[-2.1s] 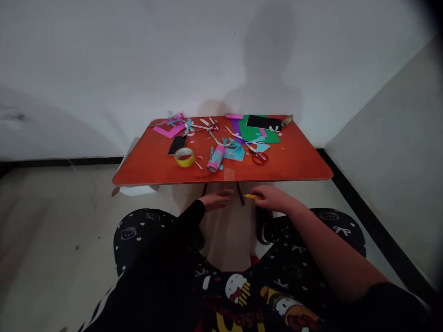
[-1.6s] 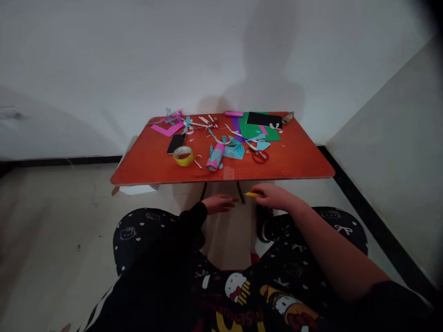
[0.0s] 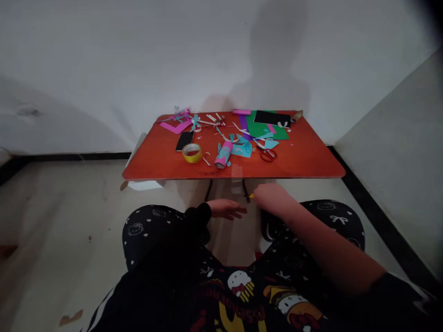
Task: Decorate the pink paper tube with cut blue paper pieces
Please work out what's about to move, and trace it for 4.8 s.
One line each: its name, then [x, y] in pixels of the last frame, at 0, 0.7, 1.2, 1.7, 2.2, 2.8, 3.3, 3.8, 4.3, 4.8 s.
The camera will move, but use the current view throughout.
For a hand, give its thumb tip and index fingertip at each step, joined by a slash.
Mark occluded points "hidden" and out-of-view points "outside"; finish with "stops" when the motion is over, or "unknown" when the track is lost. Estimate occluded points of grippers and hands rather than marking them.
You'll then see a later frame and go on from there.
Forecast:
yellow utility knife: [253, 196] [279, 164] [288, 165] stops
fringed blue paper piece: [219, 147] [219, 147] [219, 147] [219, 147] [219, 147] [218, 145] [235, 137] [234, 140] stops
left hand: [241, 206]/[247, 209] [240, 204]/[254, 190] [237, 191]/[247, 173] [231, 168]/[242, 146] [229, 152]/[238, 130] [219, 146]/[219, 146] [235, 138]/[234, 138] [232, 138]/[233, 140] [236, 145]/[236, 143] [238, 142]/[240, 143]
right hand: [257, 197]/[259, 200] [278, 164]/[278, 162] [243, 171]/[243, 172] [239, 155]/[236, 157] [242, 142]/[240, 141] [244, 135]/[247, 123] [239, 134]/[245, 122] [237, 139]/[243, 130] [235, 138]/[244, 132] [237, 137]/[242, 128]

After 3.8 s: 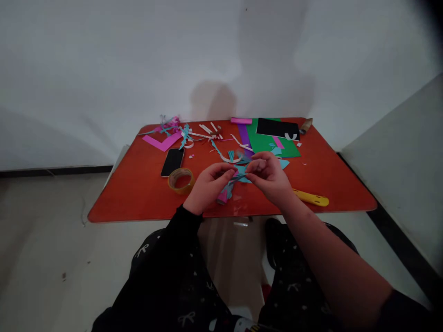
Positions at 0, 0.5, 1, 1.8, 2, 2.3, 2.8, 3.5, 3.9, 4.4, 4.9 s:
fringed blue paper piece: [239, 173] [239, 174] [241, 172] [239, 175] [237, 175] [236, 176] [236, 178] [236, 186] [232, 189] stops
left hand: [236, 173]/[237, 171] [241, 178]/[241, 173] [245, 176]/[245, 173] [234, 178]/[237, 174] [233, 177]/[236, 173] [233, 170]/[230, 171] [234, 171]/[233, 172] [237, 182]/[235, 182] [237, 184]/[236, 184] [233, 189]/[236, 190] [234, 187]/[236, 186]
right hand: [244, 175]/[251, 160] [240, 172]/[251, 159] [243, 170]/[249, 155] [238, 175]/[242, 158] [236, 174]/[241, 157] [238, 176]/[239, 156] [240, 178]/[241, 156] [240, 183]/[235, 163] [235, 189]/[235, 170] [237, 194]/[233, 178] [240, 188]/[237, 175]

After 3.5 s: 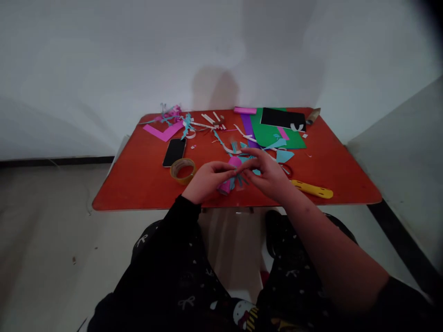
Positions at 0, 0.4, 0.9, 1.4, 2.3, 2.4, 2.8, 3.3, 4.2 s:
pink paper tube with blue trim: [230, 175] [230, 175] [230, 175] [230, 175] [230, 175] [230, 175] [232, 173] [235, 162] [243, 161]
fringed blue paper piece: [239, 176] [235, 179] [236, 182] [237, 180] [246, 176] [246, 176] [254, 170] stops
left hand: [240, 172]/[238, 172] [240, 174]/[239, 174] [236, 180]/[239, 181] [237, 178]/[238, 177] [241, 177]/[244, 172] [240, 175]/[243, 167] [235, 174]/[225, 170] [239, 167]/[231, 155] [250, 168]/[237, 151]
right hand: [243, 174]/[239, 152] [238, 179]/[238, 160] [240, 184]/[237, 168] [243, 178]/[240, 165] [243, 174]/[248, 158] [243, 173]/[249, 158] [250, 162]/[261, 152] [252, 162]/[261, 155] [248, 161]/[260, 151]

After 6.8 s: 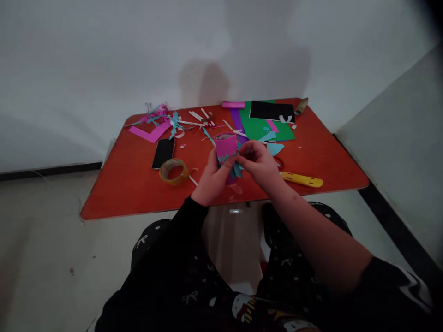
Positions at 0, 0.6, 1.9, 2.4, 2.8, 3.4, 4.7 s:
pink paper tube with blue trim: [228, 157] [230, 161] [231, 163] [233, 163] [232, 164] [230, 165] [226, 166]
left hand: [233, 156]/[230, 149] [235, 162]/[234, 151] [236, 166]/[235, 153] [236, 164]/[237, 158] [238, 164]/[236, 159] [235, 164]/[234, 160] [229, 164]/[227, 159]
right hand: [232, 157]/[241, 153] [236, 163]/[244, 150] [237, 165]/[239, 152] [237, 162]/[241, 151] [238, 163]/[242, 151] [235, 164]/[239, 153] [232, 160]/[237, 154]

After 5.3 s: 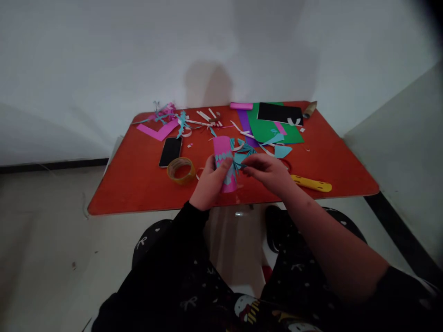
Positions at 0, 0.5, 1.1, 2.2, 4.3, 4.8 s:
pink paper tube with blue trim: [225, 164] [226, 165] [227, 165] [232, 168] [229, 173] [231, 173]
fringed blue paper piece: [237, 164] [238, 165] [235, 166] [241, 168] [237, 175] [239, 175]
left hand: [230, 157]/[227, 158] [233, 158]/[230, 159] [233, 159]/[230, 160] [238, 162]/[235, 162] [231, 157]/[235, 167] [244, 170]/[240, 165]
right hand: [242, 170]/[242, 166] [241, 169]/[244, 156] [247, 166]/[253, 155] [248, 170]/[247, 162] [245, 175]/[239, 162] [246, 175]/[240, 160]

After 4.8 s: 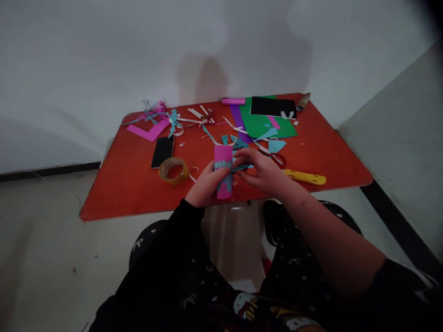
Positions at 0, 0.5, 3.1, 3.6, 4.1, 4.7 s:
pink paper tube with blue trim: [224, 172] [222, 170] hidden [216, 163] [212, 159] [208, 156]
fringed blue paper piece: [230, 173] [228, 174] [223, 166] [223, 166] [217, 163] [211, 160]
right hand: [238, 173]/[231, 158] [238, 172]/[235, 159] [233, 168]/[226, 162] [235, 168]/[228, 164] [240, 162]/[235, 162] [232, 167]/[232, 165]

